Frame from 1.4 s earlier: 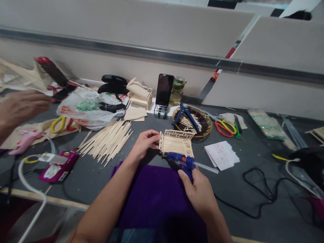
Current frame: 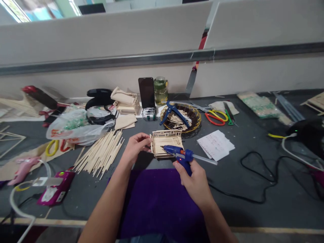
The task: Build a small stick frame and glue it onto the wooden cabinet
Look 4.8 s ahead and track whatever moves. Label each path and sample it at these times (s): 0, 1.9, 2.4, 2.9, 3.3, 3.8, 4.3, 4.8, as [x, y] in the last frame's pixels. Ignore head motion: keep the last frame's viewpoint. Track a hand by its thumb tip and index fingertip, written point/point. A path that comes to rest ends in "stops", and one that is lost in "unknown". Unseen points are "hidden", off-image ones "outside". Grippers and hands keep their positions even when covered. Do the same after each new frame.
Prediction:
blue hot glue gun: [181, 155] [236, 150] stops
wooden stick cabinet with lattice rails: [167, 144] [169, 143] [170, 143] [169, 142] [169, 143] [169, 145] [167, 151] [165, 153]
right hand: [177, 163]/[176, 157] [240, 158]/[241, 157] [156, 155]/[155, 155] [155, 154]/[152, 155] [153, 154]/[152, 156] [186, 136]/[182, 131] [180, 137]/[178, 136] [157, 136]/[153, 137]

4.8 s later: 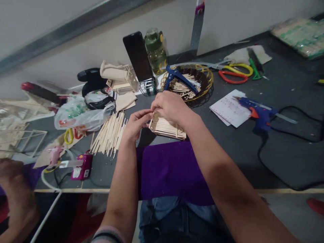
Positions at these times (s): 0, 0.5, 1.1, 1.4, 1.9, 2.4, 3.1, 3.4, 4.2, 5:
wooden stick cabinet with lattice rails: [168, 126] [168, 126] [163, 121] [161, 120] [161, 121] stops
left hand: [155, 114]/[155, 111] [160, 132]/[155, 119] [143, 109]/[149, 110] [143, 111]/[149, 112] [143, 112]/[149, 113] [143, 112]/[149, 112] [142, 112]/[148, 114] [141, 111]/[148, 114] [143, 113]/[147, 113] [143, 114]/[147, 113]
right hand: [156, 109]/[153, 112] [159, 108]/[154, 110] [157, 100]/[156, 103] [158, 101]/[157, 102] [157, 102]/[156, 104] [156, 103]/[155, 104] stops

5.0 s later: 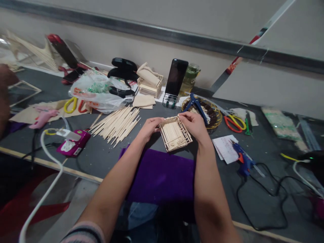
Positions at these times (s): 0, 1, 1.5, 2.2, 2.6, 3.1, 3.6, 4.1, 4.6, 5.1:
left hand: [166, 120]/[167, 121] [166, 119]/[166, 121] [166, 120]/[167, 121] [164, 120]/[168, 119] [166, 120]/[172, 117] [171, 118]/[174, 116] [172, 119]/[176, 115] stops
right hand: [179, 117]/[177, 117] [180, 117]/[177, 117] [179, 117]/[176, 118] [178, 117]/[176, 117] [178, 117]/[175, 117] [178, 117]/[175, 117] [178, 116]/[174, 116] [183, 119]/[180, 115] [188, 124]/[184, 119] [247, 164]/[247, 166]

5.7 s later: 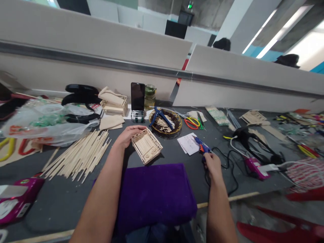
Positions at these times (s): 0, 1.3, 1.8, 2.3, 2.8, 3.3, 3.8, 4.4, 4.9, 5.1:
blue hot glue gun: [204, 148] [153, 130] stops
right hand: [204, 153]/[203, 155] [157, 141]/[157, 133] stops

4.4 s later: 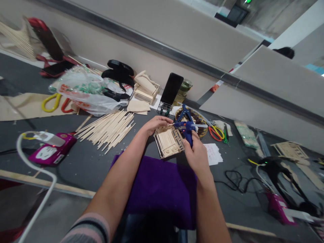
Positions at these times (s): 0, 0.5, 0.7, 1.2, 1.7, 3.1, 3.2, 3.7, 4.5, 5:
blue hot glue gun: [186, 128] [187, 128] [187, 127] [187, 127] [187, 127] [234, 140] [231, 146] [226, 160] [223, 159] [223, 159]
right hand: [184, 139]/[187, 129] [185, 139]/[186, 129] [185, 138]/[185, 129] [186, 138]/[186, 129] [186, 138]/[186, 129] [231, 146]/[228, 146] unknown

